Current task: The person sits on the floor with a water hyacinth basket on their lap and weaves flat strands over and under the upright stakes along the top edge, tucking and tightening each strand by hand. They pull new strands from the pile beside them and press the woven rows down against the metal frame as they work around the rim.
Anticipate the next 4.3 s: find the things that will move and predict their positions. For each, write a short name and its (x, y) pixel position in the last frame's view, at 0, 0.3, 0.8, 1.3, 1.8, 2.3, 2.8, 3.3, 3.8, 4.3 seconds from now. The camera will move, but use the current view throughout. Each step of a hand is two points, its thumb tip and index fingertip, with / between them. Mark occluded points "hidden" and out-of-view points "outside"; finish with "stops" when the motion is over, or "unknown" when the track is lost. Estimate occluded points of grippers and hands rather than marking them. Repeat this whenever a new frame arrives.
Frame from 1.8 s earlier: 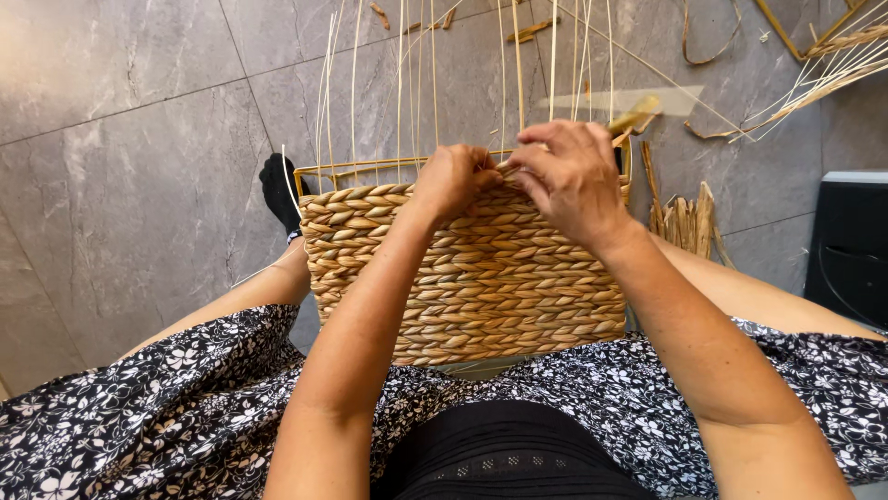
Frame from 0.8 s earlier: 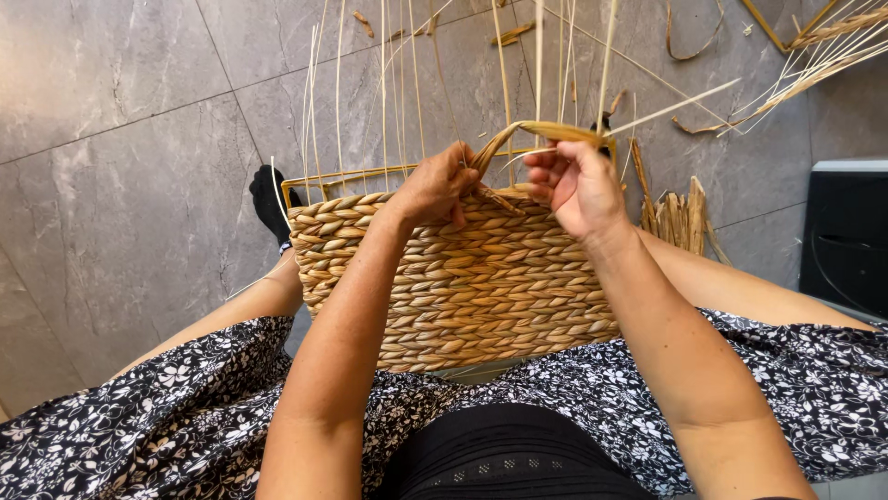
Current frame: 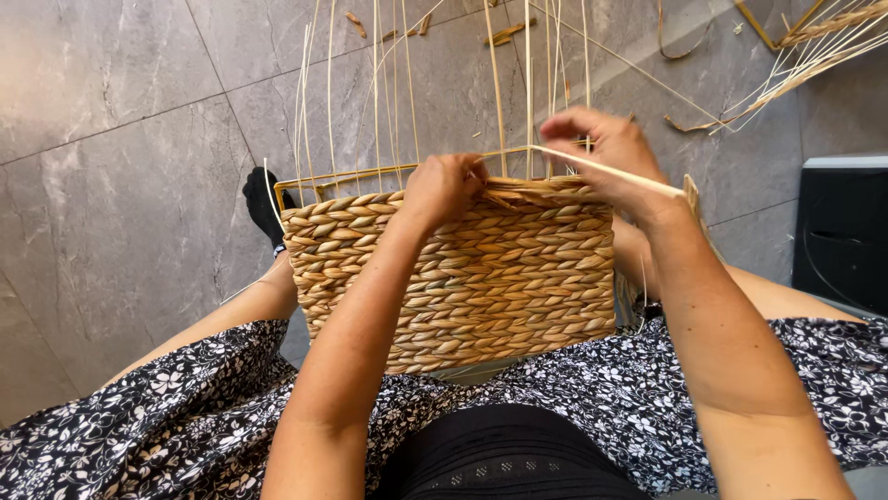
left hand: (479, 179)/(485, 175) (489, 164)/(492, 171) (468, 167)/(464, 158) (482, 155)/(472, 143) (492, 168)/(481, 164) (488, 175)/(485, 170) (497, 179)/(496, 174) (505, 160)/(507, 167) (491, 175)/(485, 153) (499, 172)/(507, 172)
right hand: (548, 147)/(546, 134) (542, 187)/(559, 197) (524, 211)/(548, 191) (517, 185)/(523, 179) (506, 177)/(509, 167) (530, 119)/(532, 128) (517, 169)/(520, 145) (517, 182)/(526, 176) (547, 195)/(564, 194) (596, 175)/(571, 169)

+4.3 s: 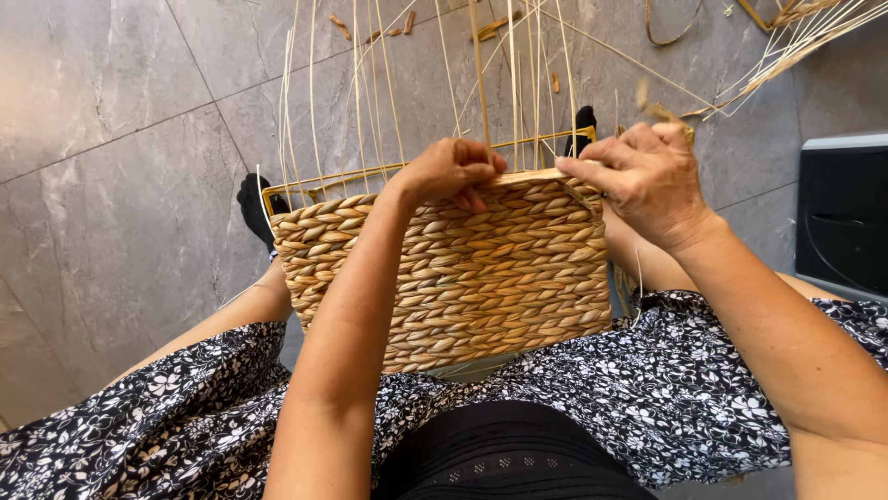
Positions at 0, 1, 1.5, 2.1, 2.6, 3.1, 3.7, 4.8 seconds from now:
woven water hyacinth basket on a yellow metal frame: (443, 272) (441, 274) (440, 276) (439, 276) (437, 277) (435, 278) (432, 276) (423, 278)
left hand: (495, 169)/(503, 169) (500, 176)/(496, 168) (498, 162)/(491, 165) (510, 170)/(512, 163) (506, 149)/(510, 164) (507, 169)/(512, 159) (511, 172)/(505, 164) (508, 153)/(515, 163)
right hand: (591, 167)/(566, 162) (555, 106)/(556, 105) (633, 124)/(619, 125) (563, 158)/(563, 138) (565, 178)/(581, 182) (548, 196)/(554, 191) (533, 161)/(529, 149) (563, 178)/(569, 180)

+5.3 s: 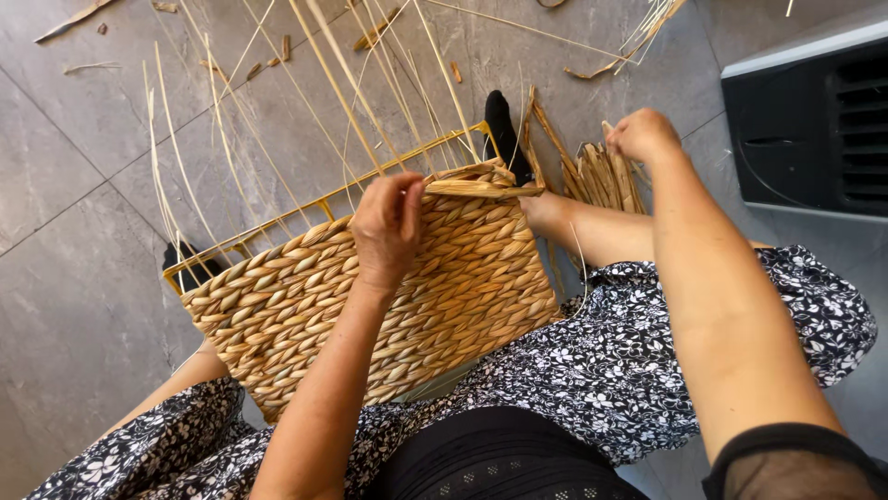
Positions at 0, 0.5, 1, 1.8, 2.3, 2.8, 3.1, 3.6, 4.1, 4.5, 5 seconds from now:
long flat water hyacinth strand: hidden (607, 156) (629, 130) (668, 88) (618, 134) (603, 121) (600, 116) (629, 113) (601, 113) (616, 192) (601, 187)
left hand: (416, 181)/(412, 179) (420, 195)/(420, 194) (471, 215)/(471, 181) (449, 161)/(442, 152) (444, 177)/(438, 175) (446, 191)/(442, 167) (451, 156)/(438, 153) (459, 164)/(458, 157) (457, 151)/(445, 154) (455, 164)/(452, 156) (453, 155)/(450, 152)
right hand: (603, 129)/(605, 130) (574, 183)/(590, 158) (608, 40)/(627, 43) (497, 139)/(498, 124) (471, 157)/(475, 149) (458, 165)/(465, 159) (465, 164)/(466, 146) (513, 148)/(526, 133) (484, 158)/(479, 150) (467, 159)/(462, 148) (555, 84)/(542, 93)

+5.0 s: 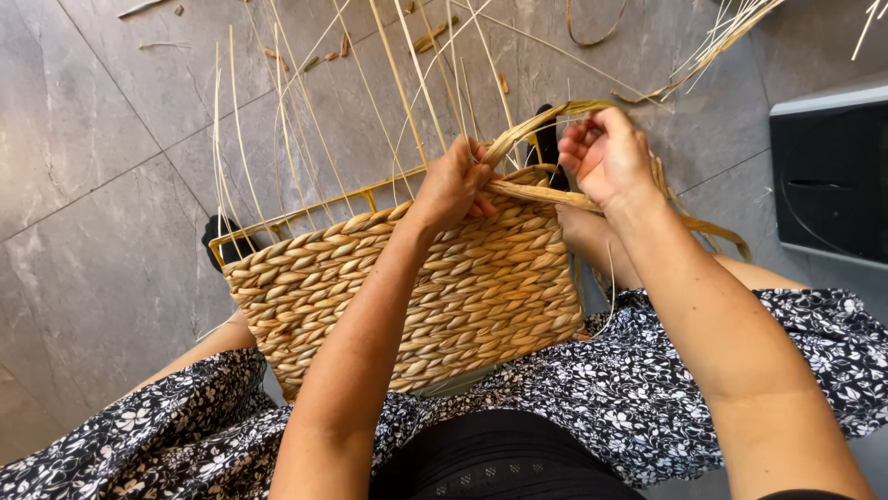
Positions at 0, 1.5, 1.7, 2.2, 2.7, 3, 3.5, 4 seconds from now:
long flat water hyacinth strand: (631, 211) (605, 207) (629, 216) (654, 172) (638, 96) (622, 83) (637, 69) (649, 115)
left hand: (487, 164)/(484, 160) (475, 161)/(471, 154) (498, 166)/(494, 152) (496, 162)/(502, 163) (511, 167)/(501, 164) (502, 173)/(494, 164) (503, 162)/(497, 159) (519, 165)/(513, 159)
right hand: (596, 105)/(583, 112) (568, 159)/(569, 157) (538, 188)/(551, 156) (542, 190)/(546, 174) (545, 169)/(545, 159) (522, 144)/(513, 120) (600, 128)/(586, 138) (531, 148)/(541, 130)

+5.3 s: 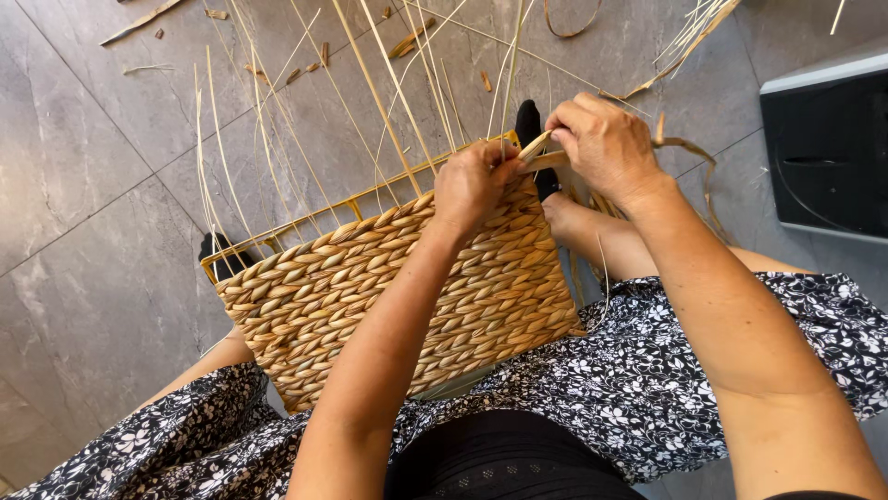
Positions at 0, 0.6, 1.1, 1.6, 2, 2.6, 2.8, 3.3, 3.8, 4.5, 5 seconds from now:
woven water hyacinth basket on a yellow metal frame: (397, 296) (395, 294) (395, 293) (394, 293) (396, 292) (399, 295) (399, 300) (406, 323) (411, 304) (400, 292) (400, 292)
long flat water hyacinth strand: (658, 142) (641, 167) (653, 215) (655, 225) (661, 225) (600, 199) stops
thin white reed: (544, 61) (544, 61) (544, 61) (544, 61) (544, 61) (544, 61) (544, 61) (524, 49) (574, 25) (589, 144) (465, 204)
left hand: (522, 161)/(514, 151) (518, 177)/(505, 174) (512, 163)/(503, 156) (501, 159)/(502, 157) (487, 152)/(484, 140) (486, 234)/(501, 210) (492, 249)/(507, 231) (530, 303)/(543, 289) (562, 271)/(572, 257) (417, 136)/(447, 111) (431, 148)/(457, 119)
right hand: (549, 130)/(550, 125) (527, 154)/(520, 140) (532, 138)/(531, 131) (540, 129)/(545, 114) (547, 120)/(544, 132) (629, 101)/(630, 115) (650, 100)/(724, 92) (585, 96)/(597, 74) (589, 43)/(587, 34) (678, 84)/(671, 80) (500, 226)/(488, 227)

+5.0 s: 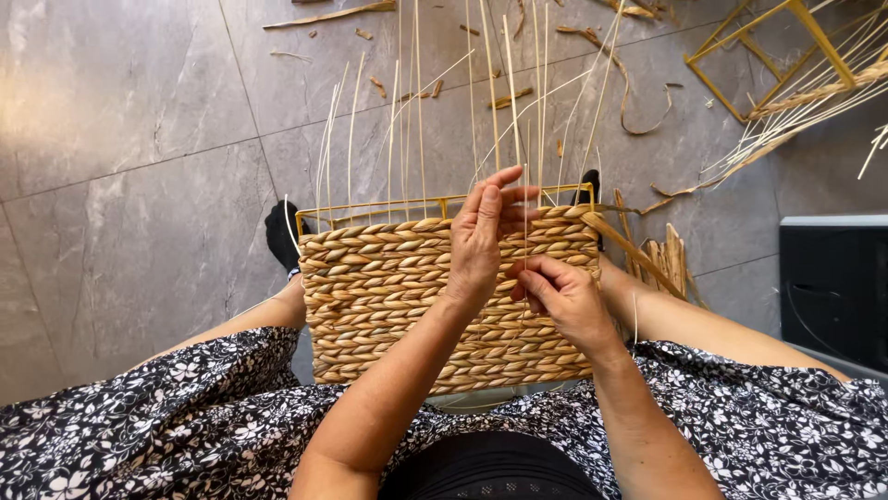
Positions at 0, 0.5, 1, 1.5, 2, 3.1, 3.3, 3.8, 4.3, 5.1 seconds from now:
woven water hyacinth basket on a yellow metal frame: (452, 294) (452, 294) (452, 294) (452, 294) (426, 298) (415, 296) stops
long flat water hyacinth strand: (645, 260) (645, 260) (645, 260) (645, 260) (645, 260) (645, 260) (645, 260) (692, 309) (714, 234) (682, 223)
thin white reed: (526, 243) (511, 250) (471, 277) (621, 230) (748, 249) (557, 173) (553, 174) (556, 161) (537, 170) hidden
left hand: (490, 188)/(517, 170) (511, 200)/(541, 187) (366, 155)/(401, 140) (443, 172)/(466, 158) (496, 223)/(502, 212) (561, 211)/(582, 176) (566, 214)/(574, 176) (566, 195)/(559, 191) (557, 192)/(547, 198) (532, 223)/(536, 205)
right hand: (524, 275)/(512, 272) (514, 273)/(506, 272) (504, 289)/(506, 296) (697, 229)/(686, 234) (832, 244)/(824, 247) (563, 219)/(562, 196) (571, 212)/(574, 203) (575, 215)/(585, 204) (570, 225)/(568, 218) (551, 211)/(552, 186)

